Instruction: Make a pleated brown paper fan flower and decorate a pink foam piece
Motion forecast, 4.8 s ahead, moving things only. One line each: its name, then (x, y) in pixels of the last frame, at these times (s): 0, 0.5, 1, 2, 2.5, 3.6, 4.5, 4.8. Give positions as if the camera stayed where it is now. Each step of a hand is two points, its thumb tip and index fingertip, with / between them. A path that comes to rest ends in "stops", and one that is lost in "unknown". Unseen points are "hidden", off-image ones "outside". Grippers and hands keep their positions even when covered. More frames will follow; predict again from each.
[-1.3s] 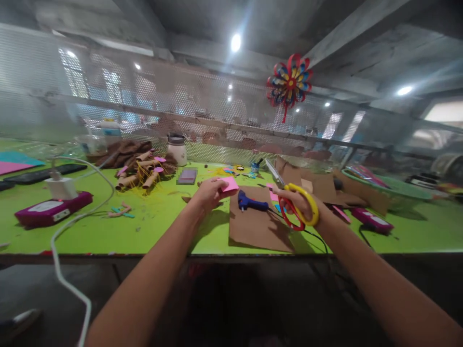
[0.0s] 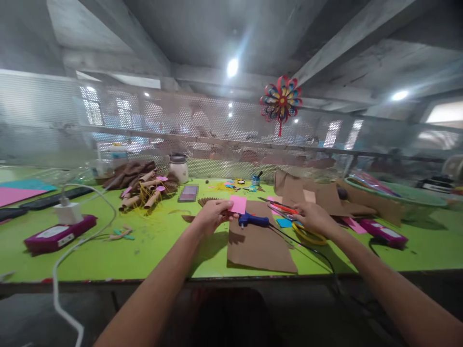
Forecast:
small pink foam piece: (237, 205) (231, 191) (232, 188) (237, 193) stops
large scissors with yellow and red handles: (295, 222) (295, 225) (294, 202) (268, 211) stops
left hand: (236, 205)/(237, 208) (235, 191)/(231, 192) (236, 187)/(232, 186) (241, 191)/(237, 194) (240, 193)/(237, 194) (240, 192)/(238, 194) (244, 196)/(244, 196) (244, 195)/(245, 196)
right hand: (295, 216)/(294, 213) (306, 230)/(293, 216) (286, 206)/(281, 192) (259, 215)/(255, 209) (259, 215)/(256, 212) (261, 214)/(259, 211) (259, 214)/(256, 209) (259, 216)/(256, 213)

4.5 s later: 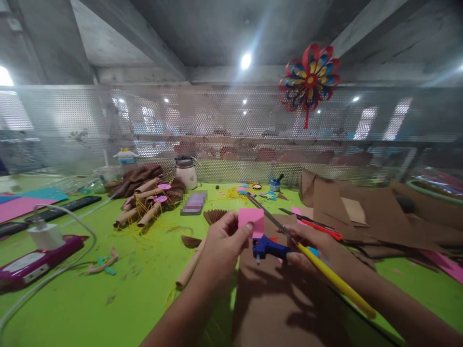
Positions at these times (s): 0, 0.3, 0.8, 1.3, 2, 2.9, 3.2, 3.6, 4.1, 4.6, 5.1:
large scissors with yellow and red handles: (301, 247) (300, 248) (300, 248) (300, 250) (300, 250) (301, 250) (302, 250) (302, 251) (302, 251) (305, 233) (301, 247)
left hand: (258, 225)/(259, 223) (259, 225)/(260, 224) (259, 225)/(260, 225) (257, 225)/(259, 223) (257, 226)/(258, 224) (257, 226)/(258, 224) (258, 227)/(257, 225) (258, 227)/(259, 223) (257, 226)/(259, 224) (259, 225)/(255, 227) (260, 229)/(253, 231)
right hand: (285, 256)/(279, 240) (285, 260)/(278, 246) (285, 260)/(279, 246) (285, 259)/(278, 245) (286, 261)/(280, 250) (286, 261)/(278, 246) (287, 263)/(280, 247) (286, 261)/(281, 247) (285, 261)/(280, 249) (290, 235)/(285, 225) (285, 257)/(276, 238)

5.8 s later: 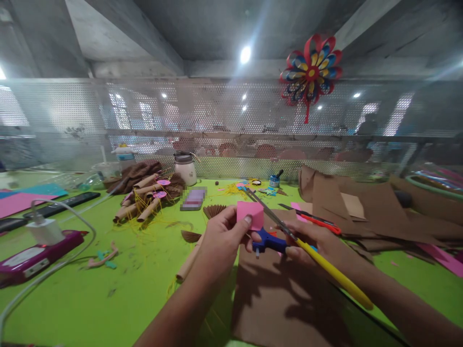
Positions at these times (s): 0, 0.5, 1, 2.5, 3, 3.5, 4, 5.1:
large scissors with yellow and red handles: (300, 242) (299, 241) (299, 241) (303, 232) (301, 238) (298, 242) stops
left hand: (256, 216)/(259, 214) (256, 217)/(258, 214) (256, 219)/(257, 217) (258, 219)/(258, 217) (256, 219)/(249, 218) (257, 219)/(255, 223) (258, 220)/(255, 226) (258, 222)/(253, 229)
right hand: (284, 252)/(273, 233) (284, 254)/(274, 234) (285, 253)/(273, 233) (287, 232)/(283, 233) (283, 246)/(276, 230) (283, 253)/(275, 233) (284, 254)/(274, 238) (283, 253)/(272, 237)

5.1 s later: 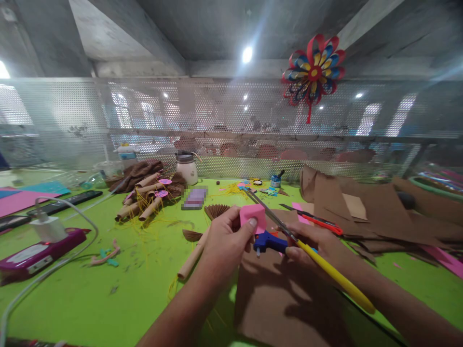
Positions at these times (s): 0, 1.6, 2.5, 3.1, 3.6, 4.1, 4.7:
small pink foam piece: (253, 218) (255, 217) (258, 230) (266, 224) (259, 228) (247, 221) (263, 260)
large scissors with yellow and red handles: (300, 243) (314, 231) (340, 248) (365, 266) stops
left hand: (260, 221)/(255, 228) (256, 221)/(264, 212) (258, 229)/(264, 224) (261, 227)/(258, 233) (256, 224)/(247, 230) (243, 220)/(241, 223) (256, 252)/(256, 256)
right hand: (285, 253)/(274, 237) (307, 225)/(307, 223) (263, 215)/(265, 223) (272, 214)/(277, 222) (269, 230)/(275, 238) (282, 213)/(285, 223) (275, 248)/(271, 241)

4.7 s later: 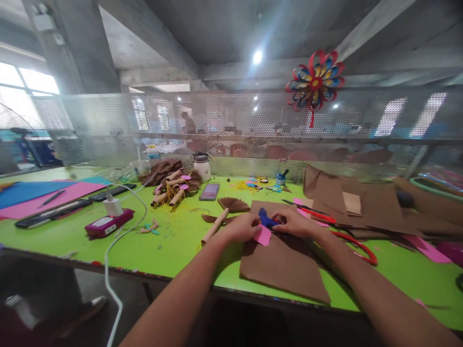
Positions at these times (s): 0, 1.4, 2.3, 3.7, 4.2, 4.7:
small pink foam piece: (263, 235) (266, 220) (268, 216) (272, 214) (270, 213) (266, 209)
left hand: (258, 230)/(258, 232) (265, 228)/(269, 212) (267, 226)/(270, 207) (191, 184)/(192, 184) (270, 224)/(268, 200) (265, 217)/(264, 204)
right hand: (274, 229)/(272, 224) (270, 217)/(274, 223) (272, 213)/(277, 219) (273, 211)/(279, 218) (272, 208)/(277, 217) (275, 201)/(276, 212)

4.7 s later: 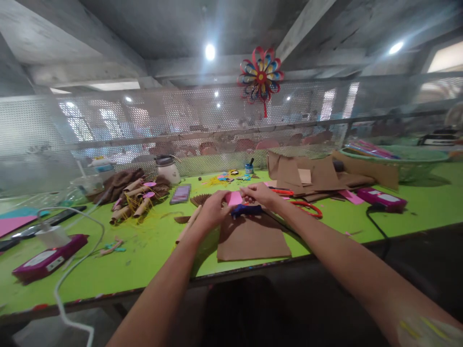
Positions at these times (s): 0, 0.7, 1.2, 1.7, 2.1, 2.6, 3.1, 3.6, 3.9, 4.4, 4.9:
small pink foam piece: (235, 199) (230, 199) (236, 213) (238, 213) (239, 215) (240, 217) (245, 225) (243, 226) (242, 229) (249, 230) (249, 231)
blue hot glue gun: (245, 209) (242, 207) (302, 172) (300, 172) (300, 176) (307, 179) stops
small blue paint jar: (249, 170) (249, 170) (249, 170) (249, 170) (249, 170) (249, 170) (246, 168) (244, 192) (244, 205) stops
black-handled brush: (252, 162) (252, 162) (252, 162) (252, 162) (252, 162) (252, 162) (250, 161) (252, 179) (253, 195) (252, 190) (251, 189)
left hand: (235, 206)/(233, 195) (233, 204)/(230, 200) (241, 221)/(234, 218) (243, 218)/(236, 217) (244, 220)/(235, 219) (241, 223)/(239, 220) (244, 231)/(243, 229) (243, 234)/(238, 225) (246, 240)/(240, 228) (253, 240)/(248, 229) (253, 240)/(250, 226)
right hand: (241, 189)/(245, 199) (249, 214)/(250, 210) (311, 177)/(310, 173) (308, 174)/(303, 169) (305, 179)/(305, 173) (256, 166)/(257, 166) (242, 169)/(245, 165) (243, 195)/(242, 181) (243, 211)/(241, 192) (247, 193)/(248, 194) (245, 190)/(252, 195)

